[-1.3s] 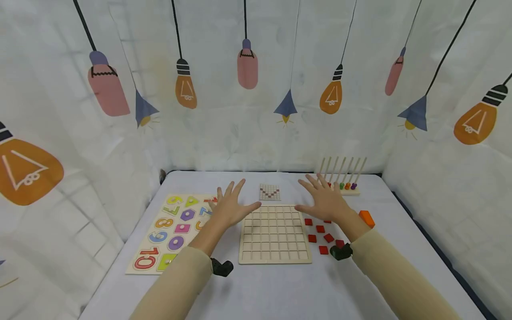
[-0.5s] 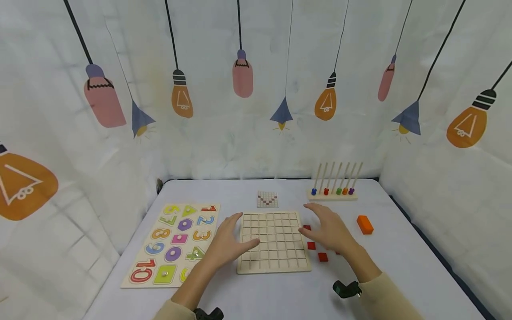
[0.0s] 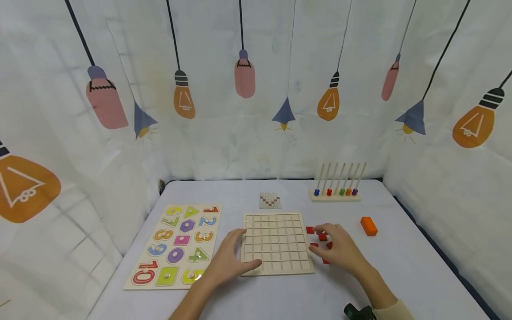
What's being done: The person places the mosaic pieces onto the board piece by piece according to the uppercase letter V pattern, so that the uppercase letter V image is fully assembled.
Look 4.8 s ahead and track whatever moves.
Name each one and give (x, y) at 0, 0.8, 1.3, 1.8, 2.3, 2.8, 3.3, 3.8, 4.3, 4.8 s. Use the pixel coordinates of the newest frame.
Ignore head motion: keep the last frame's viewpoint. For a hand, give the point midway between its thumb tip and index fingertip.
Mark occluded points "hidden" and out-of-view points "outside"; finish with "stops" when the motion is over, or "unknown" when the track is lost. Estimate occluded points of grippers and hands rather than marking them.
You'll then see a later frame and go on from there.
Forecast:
red square mosaic tile: (326, 260) (326, 260) (326, 258) (326, 259) (321, 251) (314, 250) (305, 250) (294, 250) (286, 252) (280, 253)
left hand: (245, 247) (243, 256) stops
right hand: (305, 242) (314, 260) (317, 262) (317, 263) (313, 257) (305, 254) (295, 255) (285, 255) (276, 257) (269, 260)

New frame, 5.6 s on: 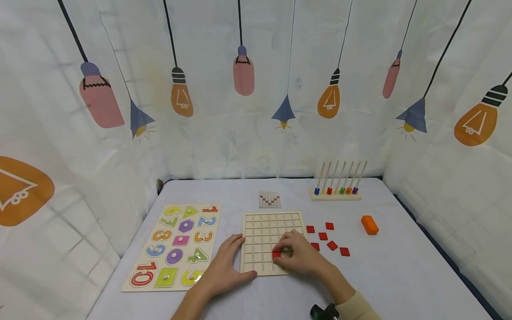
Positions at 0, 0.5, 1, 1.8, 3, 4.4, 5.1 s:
red square mosaic tile: (315, 246) (315, 246) (315, 246) (315, 246) (315, 247) (310, 241) (295, 242)
right hand: (265, 260) (266, 260) (278, 252) (295, 248) (307, 251) (301, 246) (285, 247)

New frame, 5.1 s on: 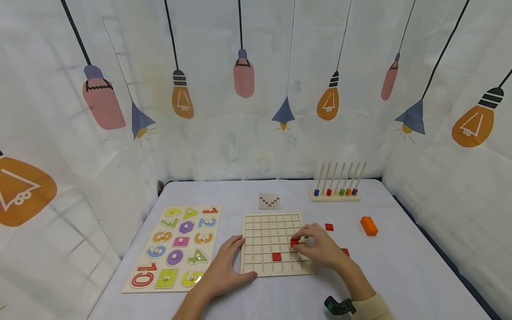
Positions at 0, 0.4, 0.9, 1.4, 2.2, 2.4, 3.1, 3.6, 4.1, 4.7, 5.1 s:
red square mosaic tile: (294, 243) (287, 245) (280, 245) (274, 246) (268, 246) stops
right hand: (285, 247) (277, 250) (270, 250) (264, 250) (256, 251) (256, 251) (256, 252) (258, 252) (268, 252) (280, 253) (291, 252)

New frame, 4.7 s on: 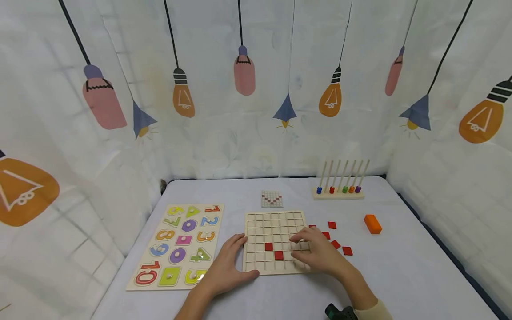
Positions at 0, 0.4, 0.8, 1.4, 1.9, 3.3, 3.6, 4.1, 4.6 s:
red square mosaic tile: (347, 251) (347, 251) (347, 251) (347, 251) (347, 251) (342, 246) (338, 244) (326, 242) (316, 240)
right hand: (282, 252) (293, 251) (309, 250) (330, 252) (338, 254) (334, 251) (329, 249) (318, 247) (307, 244)

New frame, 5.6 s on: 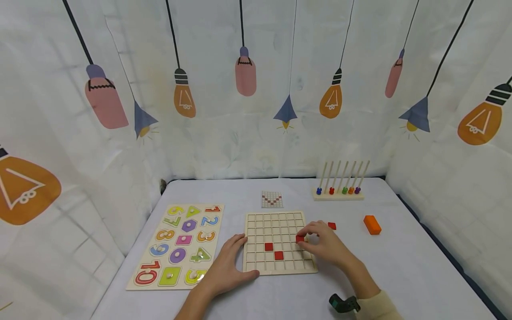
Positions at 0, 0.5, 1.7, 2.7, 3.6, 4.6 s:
red square mosaic tile: (300, 239) (291, 239) (269, 234) (260, 235) stops
right hand: (290, 243) (282, 244) (258, 237) (248, 240) (249, 241) (263, 242)

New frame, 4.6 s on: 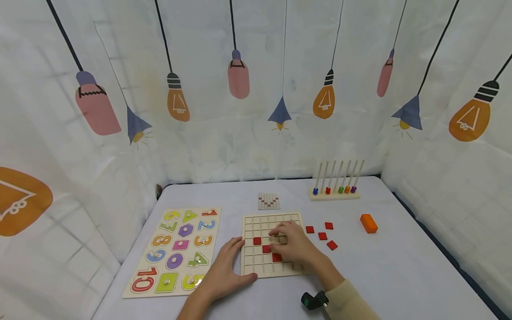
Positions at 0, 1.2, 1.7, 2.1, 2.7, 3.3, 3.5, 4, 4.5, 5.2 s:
red square mosaic tile: (310, 229) (310, 229) (310, 229) (310, 229) (310, 230) (310, 230) (311, 229) (311, 229) (307, 228) (297, 229)
right hand: (261, 244) (288, 243) (298, 239) (302, 233) (303, 232) (302, 234) (302, 234) (303, 233) (299, 233) (288, 234)

